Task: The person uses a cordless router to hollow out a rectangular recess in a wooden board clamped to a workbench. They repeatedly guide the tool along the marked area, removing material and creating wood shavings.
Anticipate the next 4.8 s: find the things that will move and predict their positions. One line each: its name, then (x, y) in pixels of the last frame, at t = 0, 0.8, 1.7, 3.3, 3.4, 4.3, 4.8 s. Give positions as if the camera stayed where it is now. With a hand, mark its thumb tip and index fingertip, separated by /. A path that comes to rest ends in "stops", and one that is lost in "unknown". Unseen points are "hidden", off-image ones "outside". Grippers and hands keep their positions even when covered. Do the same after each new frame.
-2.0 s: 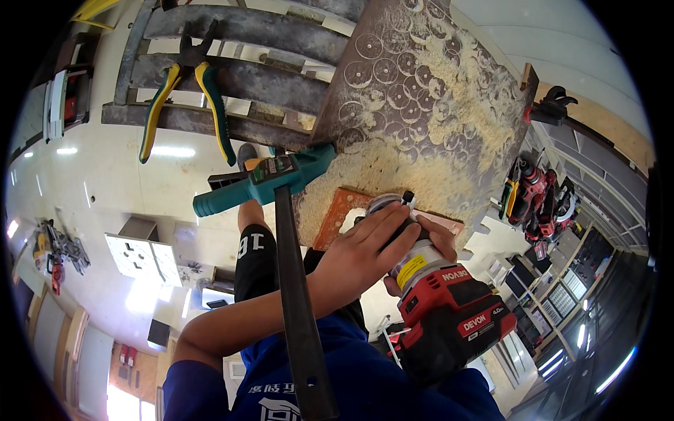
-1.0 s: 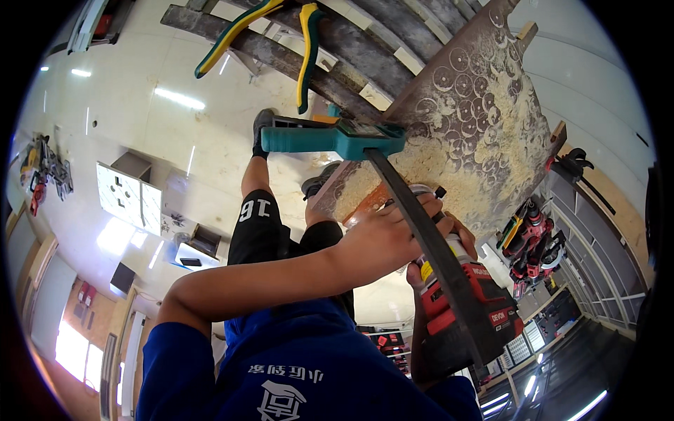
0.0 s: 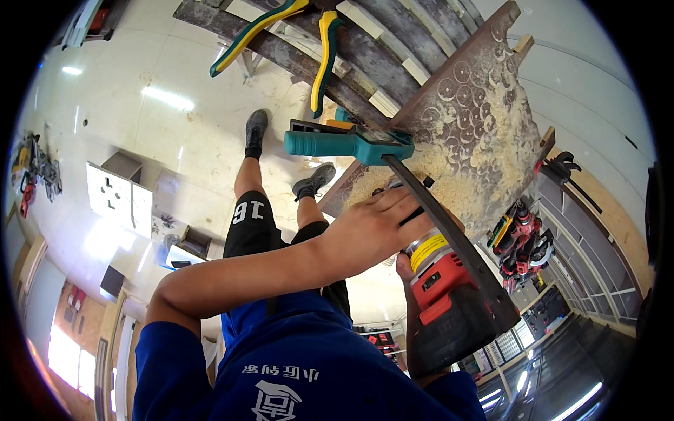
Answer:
red and black DEVON cordless router: (442, 276) (433, 265) (393, 287) (415, 305) (416, 304) (434, 306) (404, 297)
left hand: (405, 232)/(431, 213) (405, 246)/(440, 214) (377, 262)/(399, 239) (399, 274)/(423, 259) (399, 274)/(424, 258) (395, 278)/(421, 257) (382, 270)/(405, 247)
right hand: (391, 252)/(429, 213) (380, 256)/(444, 218) (377, 269)/(408, 247) (378, 290)/(434, 262) (379, 291)/(435, 262) (386, 284)/(434, 259) (362, 280)/(419, 255)

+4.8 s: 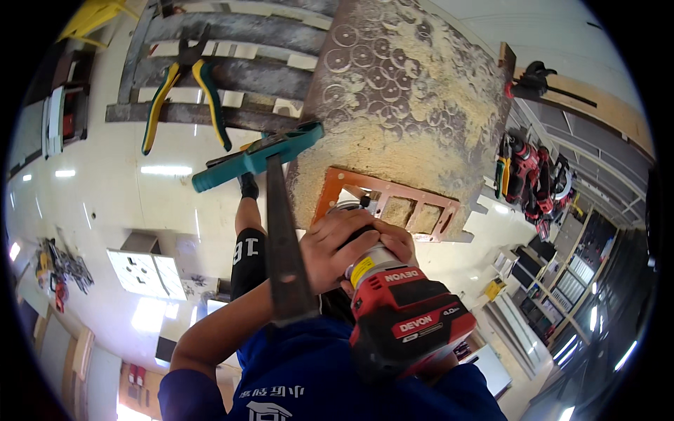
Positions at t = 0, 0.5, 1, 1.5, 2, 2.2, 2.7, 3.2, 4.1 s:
red and black DEVON cordless router: (390, 286) (346, 281) (336, 285) (320, 286) (337, 285) (343, 285) (364, 288) (337, 297) (410, 270)
left hand: (364, 265)/(373, 235) (342, 250)/(345, 218) (339, 292)/(353, 237) (346, 291)/(381, 244) (369, 272)/(383, 244) (368, 264)/(378, 246) (380, 259)/(382, 247) (366, 257)/(369, 249) (397, 258)/(405, 240)
right hand: (339, 281)/(385, 238) (351, 269)/(367, 233) (365, 287)/(396, 256) (333, 274)/(324, 278) (340, 276)/(334, 275) (346, 275)/(340, 270) (329, 287)/(325, 273) (317, 293)/(316, 270) (356, 282)/(354, 264)

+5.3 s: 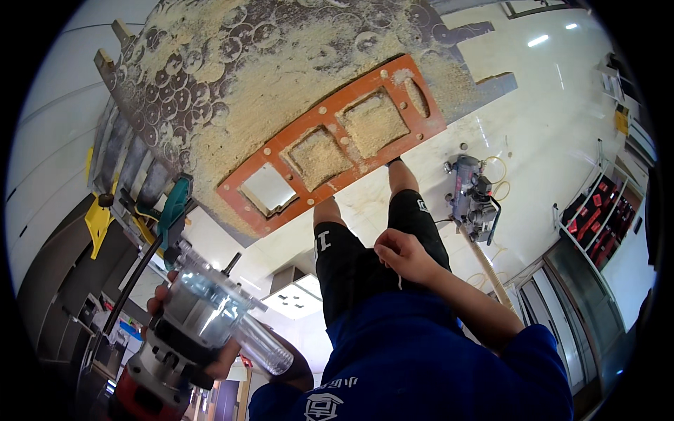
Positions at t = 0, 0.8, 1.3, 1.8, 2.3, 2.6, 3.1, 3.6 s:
red and black DEVON cordless router: (174, 353) (174, 300) (221, 272) (280, 276) (287, 273) (300, 260) (296, 254) (283, 251)
left hand: (198, 364)/(146, 291) (198, 318)/(162, 239) (272, 283)/(220, 205) (324, 267)/(253, 210) (322, 251)/(259, 233) (310, 236)/(277, 222) (300, 224)/(270, 214) (295, 222)/(260, 211)
right hand: (378, 247)/(378, 248) (441, 186)/(436, 189) (440, 195)/(438, 196) (432, 188)/(430, 189) (424, 173)/(419, 174) (443, 147)/(425, 155) (445, 139)/(429, 151) (445, 136)/(427, 150)

